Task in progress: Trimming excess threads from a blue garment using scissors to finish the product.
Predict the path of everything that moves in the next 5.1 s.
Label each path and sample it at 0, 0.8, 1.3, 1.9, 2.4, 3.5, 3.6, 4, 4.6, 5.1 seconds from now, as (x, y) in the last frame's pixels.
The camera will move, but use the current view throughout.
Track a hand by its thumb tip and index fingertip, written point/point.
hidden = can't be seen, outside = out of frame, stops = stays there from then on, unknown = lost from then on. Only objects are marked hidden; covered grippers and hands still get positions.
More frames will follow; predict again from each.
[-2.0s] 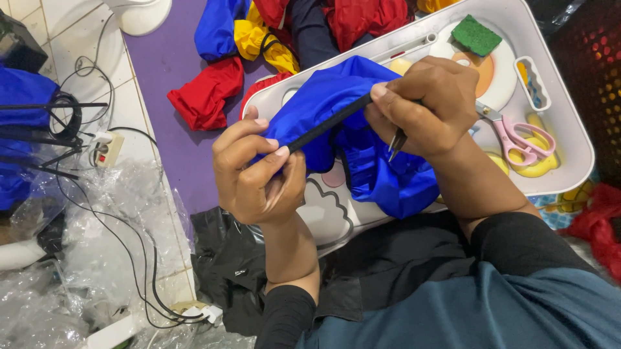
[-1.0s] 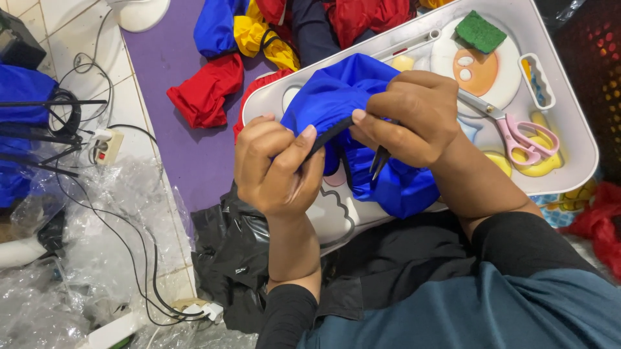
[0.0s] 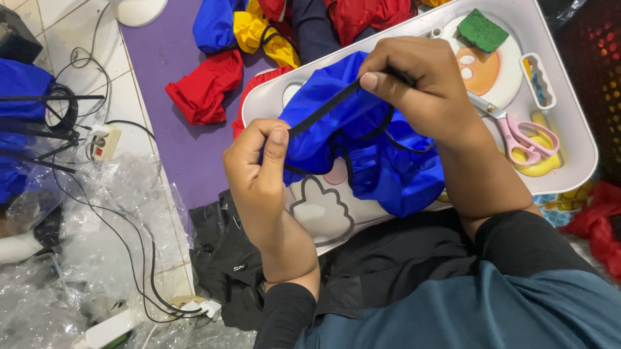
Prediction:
blue garment with black trim: (359, 131) (361, 130) (368, 156) (347, 123) (347, 125) (365, 97) (363, 99) (387, 104) (376, 122) (371, 136)
black thread snips: (400, 78) (407, 56) (368, 139) (405, 103) (407, 111) (400, 165) (400, 169) (442, 131) (442, 122) (455, 79)
left hand: (278, 128)/(290, 145) (293, 129)/(295, 128) (305, 114)/(318, 110) (260, 130)/(261, 149) (260, 138)/(262, 160) (298, 158)/(301, 178) (309, 157)/(309, 166) (361, 89)/(370, 94) (354, 140)/(356, 141) (334, 142)/(340, 146)
right hand: (362, 74)/(365, 85) (368, 50)/(373, 60) (332, 116)/(334, 103) (385, 48)/(392, 65) (390, 54)/(391, 65) (364, 148)/(355, 153) (381, 149)/(370, 141) (415, 120)/(417, 108) (416, 114)/(415, 116) (420, 81)/(421, 83)

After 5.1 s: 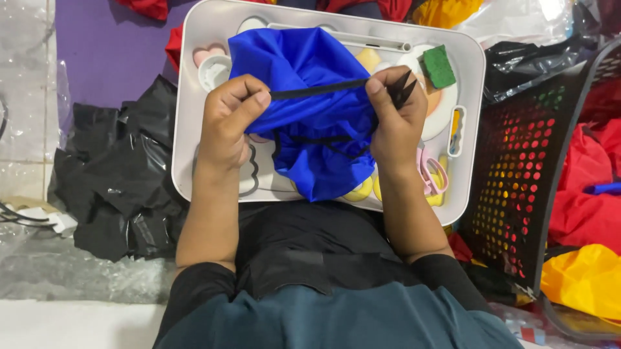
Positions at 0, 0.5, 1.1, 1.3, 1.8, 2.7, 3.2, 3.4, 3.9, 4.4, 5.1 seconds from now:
blue garment with black trim: (306, 107) (291, 102) (292, 96) (296, 91) (300, 87) (301, 91) (296, 92) (295, 91) (293, 89) (306, 90) (319, 99)
black thread snips: (401, 91) (366, 112) (370, 119) (369, 124) (373, 121) (365, 112) (376, 116) (384, 105) (345, 125) (376, 116) (391, 85)
left hand: (267, 94)/(271, 101) (242, 85)/(252, 94) (321, 138)/(327, 144) (296, 85)/(311, 98) (282, 87)/(294, 72) (267, 102)/(302, 108) (250, 102)/(290, 122) (243, 99)/(282, 113) (275, 85)/(302, 135) (327, 128)/(324, 123) (262, 34)/(274, 34)
right hand: (372, 77)/(373, 80) (359, 79)/(356, 86) (370, 89)/(362, 93) (369, 93)/(358, 92) (346, 94)/(360, 80) (349, 82)/(351, 76) (368, 79)/(364, 79) (378, 72)/(375, 72) (329, 91)/(329, 85) (370, 83)/(364, 79) (380, 50)/(380, 52)

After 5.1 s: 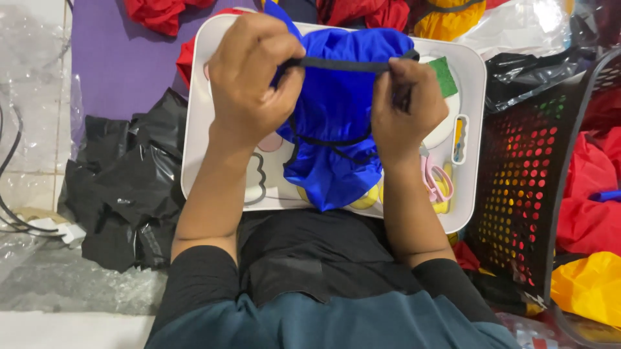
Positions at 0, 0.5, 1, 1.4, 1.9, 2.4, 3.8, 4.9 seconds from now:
blue garment with black trim: (335, 111) (311, 82) (308, 96) (311, 97) (313, 100) (321, 90) (314, 96) (311, 92)
black thread snips: (403, 98) (405, 52) (459, 43) (442, 60) (390, 90) (421, 101) (386, 110) (380, 124)
left hand: (285, 52)/(297, 52) outside (243, 19)/(239, 53) (282, 56)/(277, 56) (301, 52)/(304, 44) (281, 47)/(280, 63) (292, 45)/(305, 50) (286, 36)/(295, 77)
right hand: (392, 66)/(393, 68) (379, 13)/(383, 22) (415, 25)/(426, 33) (400, 33)/(408, 45) (337, 70)/(366, 43) (425, 47)/(418, 62) (370, 54)/(371, 60) (363, 68)/(368, 80)

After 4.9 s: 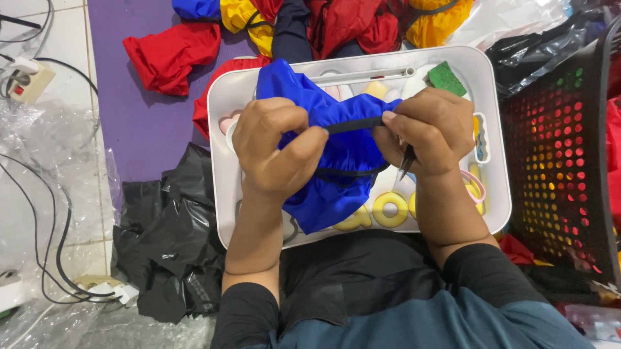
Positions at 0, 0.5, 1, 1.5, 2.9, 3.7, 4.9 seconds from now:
blue garment with black trim: (335, 147) (341, 147) (339, 148) (343, 146) (338, 152) (332, 151) (343, 136)
black thread snips: (408, 160) (407, 157) (397, 151) (397, 140) (430, 151) (416, 135) (440, 139)
left hand: (304, 108)/(319, 141) (340, 117)/(344, 114) (327, 115)/(327, 113) (334, 124)/(330, 116) (282, 112)/(293, 125) (290, 105)/(296, 112) (282, 107)/(287, 113)
right hand: (378, 112)/(386, 120) (382, 106)/(388, 123) (366, 113)/(371, 110) (371, 95)/(376, 99) (416, 99)/(419, 102) (399, 80)/(397, 91) (421, 82)/(424, 91)

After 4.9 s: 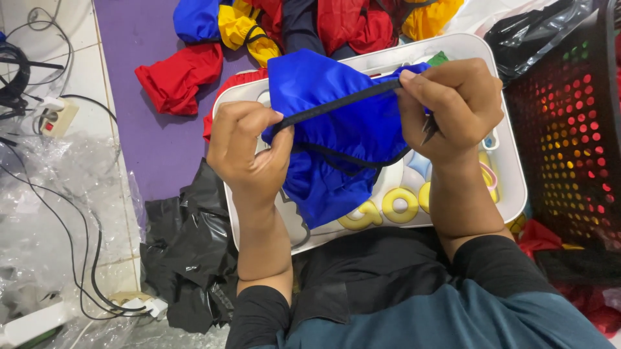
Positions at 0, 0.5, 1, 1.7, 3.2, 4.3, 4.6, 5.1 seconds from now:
blue garment with black trim: (335, 134) (334, 131) (335, 154) (339, 156) (331, 152) (328, 157) stops
black thread snips: (430, 127) (433, 95) (448, 70) (446, 71) (396, 157) (395, 95) (375, 111) (375, 97)
left hand: (274, 113)/(278, 118) (285, 109)/(290, 114) (269, 110)/(271, 135) (287, 134)/(291, 121) (305, 118)/(302, 123) (307, 124)/(296, 100) (311, 121)/(311, 111) (304, 118)/(304, 110)
right hand: (405, 74)/(408, 82) (404, 69)/(401, 69) (417, 75)/(421, 83) (409, 66)/(413, 76) (368, 102)/(374, 117) (377, 98)/(369, 69) (352, 119)/(350, 83) (361, 111)/(367, 76)

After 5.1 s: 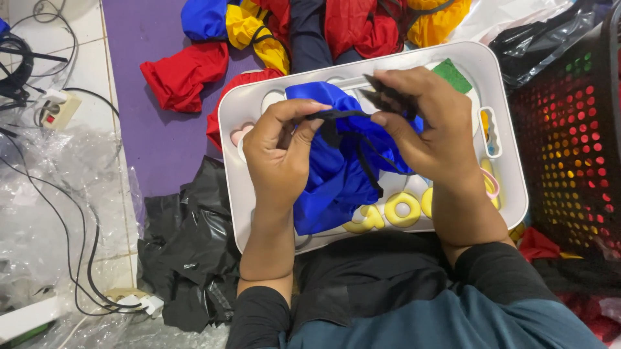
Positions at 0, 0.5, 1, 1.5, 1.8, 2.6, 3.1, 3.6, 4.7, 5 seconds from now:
black thread snips: (388, 98) (356, 121) (358, 123) (354, 124) (353, 125) (353, 121) (352, 123) (372, 114) (369, 113) (361, 116)
left hand: (317, 116)/(317, 108) (317, 119)/(309, 124) (316, 120)/(319, 130) (309, 130)/(309, 138) (312, 127)/(308, 137) (311, 123)/(306, 133) (313, 125)/(306, 134) (315, 122)/(306, 128) (320, 117)/(313, 105) (321, 117)/(315, 109)
right hand: (373, 111)/(381, 76) (363, 127)/(364, 105) (365, 130)/(364, 110) (365, 128)/(362, 112) (362, 129)/(360, 111) (363, 123)/(360, 111) (362, 126)/(359, 112) (372, 118)/(378, 103) (366, 126)/(367, 99) (361, 127)/(361, 104)

